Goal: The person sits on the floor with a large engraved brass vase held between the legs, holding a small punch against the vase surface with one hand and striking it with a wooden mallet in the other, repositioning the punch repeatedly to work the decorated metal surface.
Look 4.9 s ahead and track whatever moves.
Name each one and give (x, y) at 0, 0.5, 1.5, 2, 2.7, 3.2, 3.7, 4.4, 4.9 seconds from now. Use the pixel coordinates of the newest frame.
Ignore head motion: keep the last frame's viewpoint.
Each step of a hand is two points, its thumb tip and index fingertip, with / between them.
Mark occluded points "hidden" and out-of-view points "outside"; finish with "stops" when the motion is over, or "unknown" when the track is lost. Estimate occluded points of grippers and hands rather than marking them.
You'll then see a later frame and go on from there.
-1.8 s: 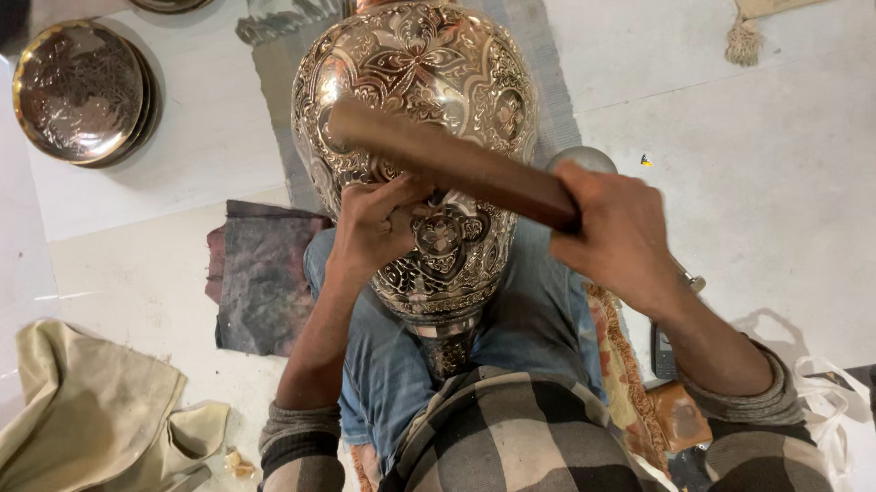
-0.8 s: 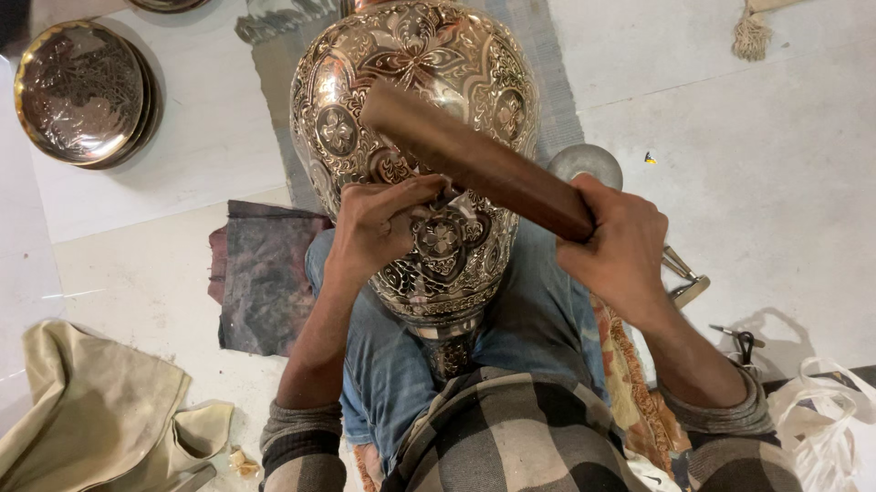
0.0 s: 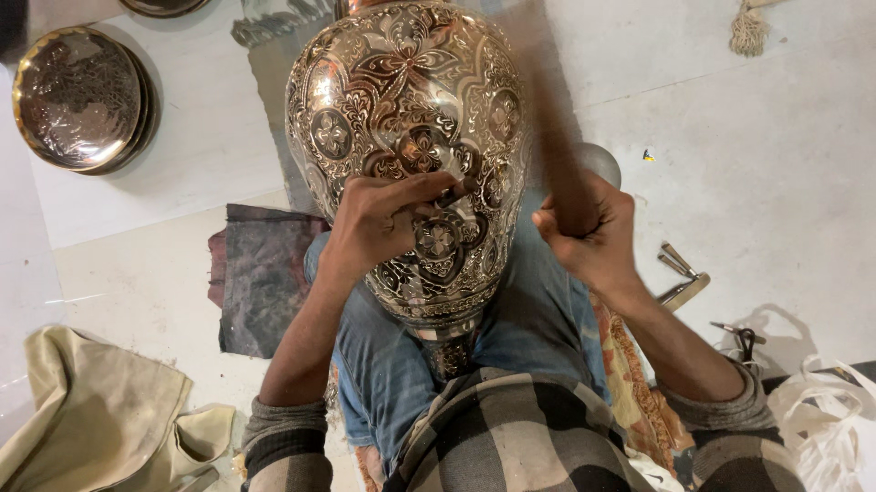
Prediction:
wooden mallet stick: (554, 126) (574, 110) (527, 133) (458, 148) (486, 129) (468, 153) (510, 122) (482, 159) (558, 130)
left hand: (401, 209)/(442, 179) (394, 212)/(434, 176) (408, 195)/(435, 160) (406, 197)/(439, 165) (401, 204)/(440, 171) (405, 206)/(444, 173) (416, 203)/(448, 172) (405, 206)/(452, 171) (411, 198)/(454, 162)
right hand: (545, 210)/(558, 200) (542, 210)/(555, 198) (550, 227)/(572, 205) (553, 222)/(555, 195) (552, 229)/(554, 204) (557, 233)/(557, 193) (549, 230)/(546, 201) (553, 238)/(556, 209) (539, 237)/(550, 224)

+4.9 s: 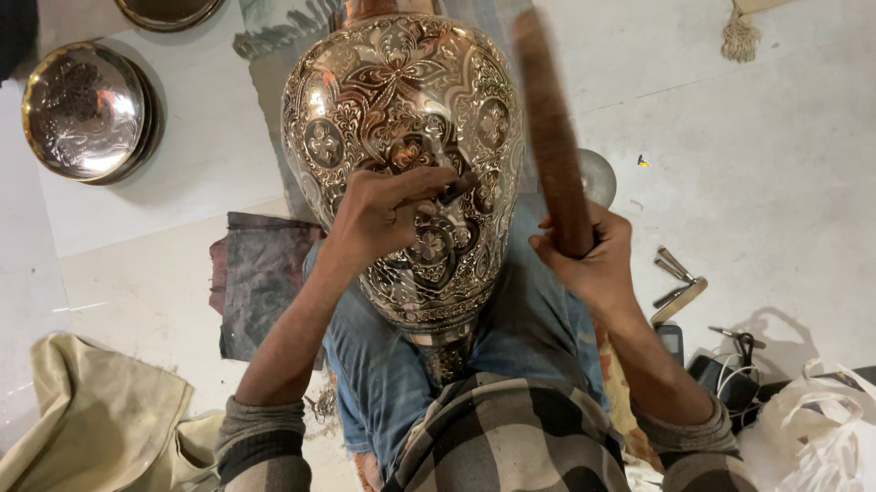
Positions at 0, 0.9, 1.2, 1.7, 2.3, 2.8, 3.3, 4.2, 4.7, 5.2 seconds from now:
wooden mallet stick: (553, 137) (542, 116) (536, 137) (505, 172) (549, 226) (657, 174) (543, 170) (618, 171) (549, 186) (604, 191)
small metal punch: (454, 190) (458, 191) (456, 190) (439, 178) (482, 182) (490, 192) (491, 196) (491, 202) stops
left hand: (408, 205)/(450, 169) (409, 212)/(450, 172) (404, 216)/(449, 169) (405, 193)/(436, 160) (449, 189)/(495, 167) (448, 197)/(500, 175) (447, 195)/(499, 179) (449, 203)/(500, 187) (446, 199)/(502, 190) (451, 193)/(501, 194)
right hand: (536, 242)/(547, 229) (545, 211)/(557, 197) (546, 222)/(552, 205) (558, 258)/(567, 241) (525, 299)/(538, 288) (558, 270)/(566, 261) (556, 261)/(565, 248) (545, 262)/(558, 254) stops

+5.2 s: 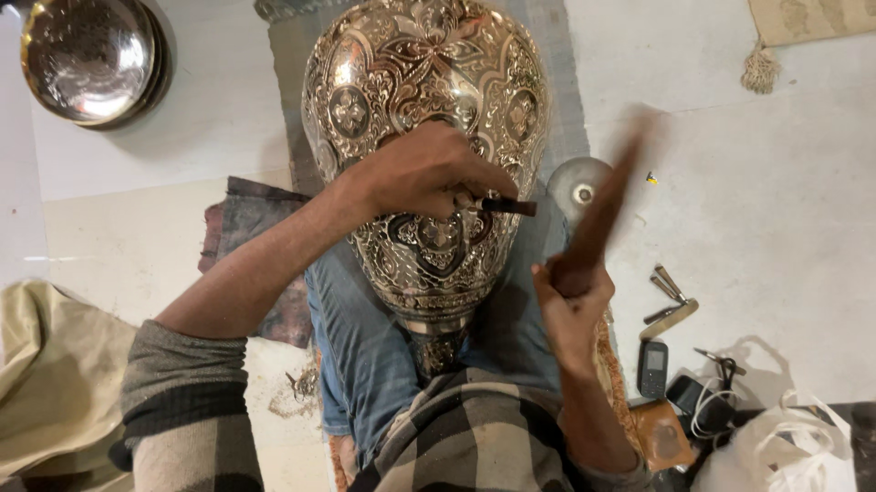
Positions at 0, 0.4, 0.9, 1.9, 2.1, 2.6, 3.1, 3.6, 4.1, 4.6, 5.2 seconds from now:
wooden mallet stick: (609, 205) (631, 210) (627, 199) (553, 239) (547, 232) (635, 226) (562, 219) (538, 205) (540, 189) (629, 206) (627, 223)
left hand: (461, 187)/(511, 194) (464, 179)/(507, 196) (457, 190)/(507, 185) (472, 200)/(512, 188) (456, 191)/(507, 190) (447, 190)/(511, 184) (460, 192)/(524, 183) (442, 196)/(504, 192) (455, 198)/(507, 195) (442, 202)/(500, 201) (448, 198)/(502, 206)
right hand: (541, 268)/(552, 263) (542, 268)/(554, 262) (544, 263)/(556, 262) (504, 302)/(518, 292) (511, 301)/(527, 287) (536, 293)/(550, 287) (518, 301)/(532, 290) (517, 286)/(535, 281) (536, 274)/(549, 265) (532, 280)/(547, 271) (529, 280)/(543, 280)

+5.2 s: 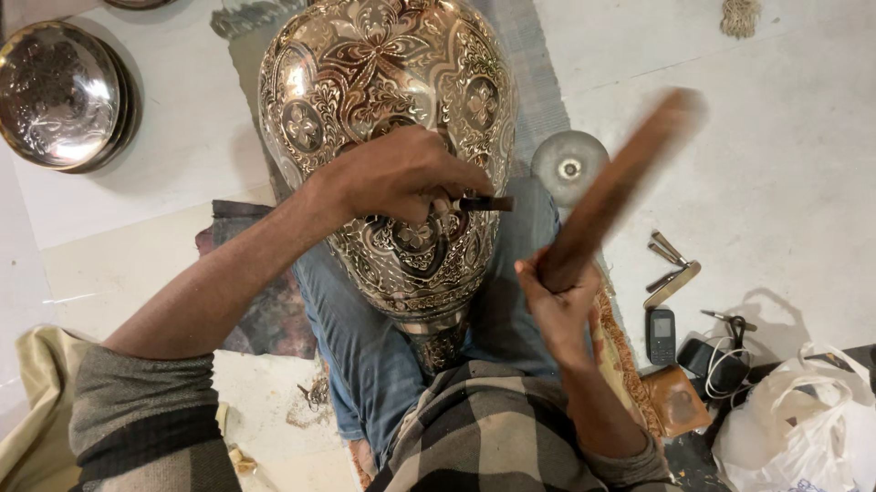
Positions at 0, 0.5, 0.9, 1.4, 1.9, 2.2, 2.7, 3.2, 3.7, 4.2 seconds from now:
wooden mallet stick: (617, 191) (553, 178) (551, 185) (540, 185) (583, 184) (608, 214) (554, 225) (558, 214) (560, 204) (609, 224)
right hand: (525, 262)/(540, 261) (519, 263)/(535, 260) (518, 264)/(532, 260) (511, 262)/(526, 256) (512, 256)/(529, 250) (504, 265)/(520, 261) (494, 285)/(512, 274) (500, 284)/(520, 278) (503, 268)/(522, 260) (506, 268)/(522, 264)

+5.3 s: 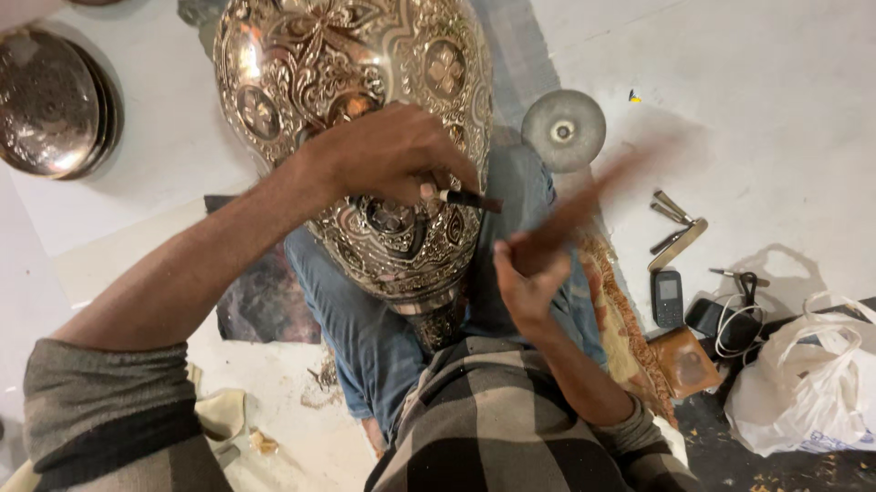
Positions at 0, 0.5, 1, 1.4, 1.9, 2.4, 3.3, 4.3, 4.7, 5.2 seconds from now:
wooden mallet stick: (593, 201) (548, 200) (628, 210) (524, 186) (526, 204) (522, 186) (534, 202) (535, 204) (591, 206) (525, 188)
small metal punch: (469, 200) (470, 204) (471, 201) (468, 200) (479, 183) (467, 191) (466, 192) (462, 201) stops
left hand: (427, 178)/(471, 188) (433, 172)/(472, 195) (427, 179)/(478, 186) (421, 184)/(468, 191) (438, 183)/(483, 172) (417, 182)/(473, 171) (418, 184)/(479, 173) (418, 192)/(477, 190) (411, 189)/(476, 195) (412, 184)/(468, 191)
right hand: (502, 232)/(519, 229) (492, 235)/(507, 236) (502, 233)/(520, 234) (483, 242)/(495, 242) (471, 264)/(485, 260) (496, 260)/(512, 252) (504, 252)/(518, 243) (494, 252)/(507, 251) (498, 249)/(515, 248) (487, 251)/(501, 250)

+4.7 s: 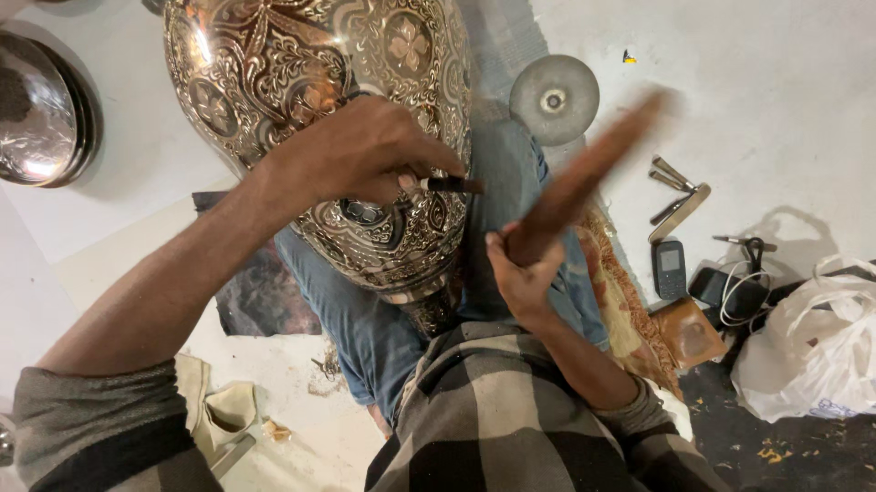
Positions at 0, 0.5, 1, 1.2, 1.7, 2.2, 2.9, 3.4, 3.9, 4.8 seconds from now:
wooden mallet stick: (587, 178) (518, 163) (581, 174) (527, 158) (524, 153) (580, 182) (670, 176) (693, 135) (561, 145) (575, 139)
small metal punch: (450, 184) (452, 188) (457, 184) (457, 183) (460, 172) (435, 149) (480, 178) (482, 176) (481, 180) (475, 186)
left hand: (397, 174)/(465, 176) (399, 168)/(457, 171) (404, 164)/(459, 167) (402, 164)/(458, 166) (407, 163)/(464, 156) (388, 173)/(427, 129) (426, 172)/(489, 158) (433, 178)/(488, 163) (444, 161)/(496, 161) (431, 180)/(485, 177)
right hand: (493, 229)/(511, 226) (482, 231)/(497, 229) (488, 234)/(501, 233) (486, 234)/(501, 225) (493, 235)/(507, 227) (521, 254)/(536, 242) (544, 255)/(564, 244) (557, 229)/(573, 223) (546, 230)/(564, 226) (539, 228)/(558, 230)

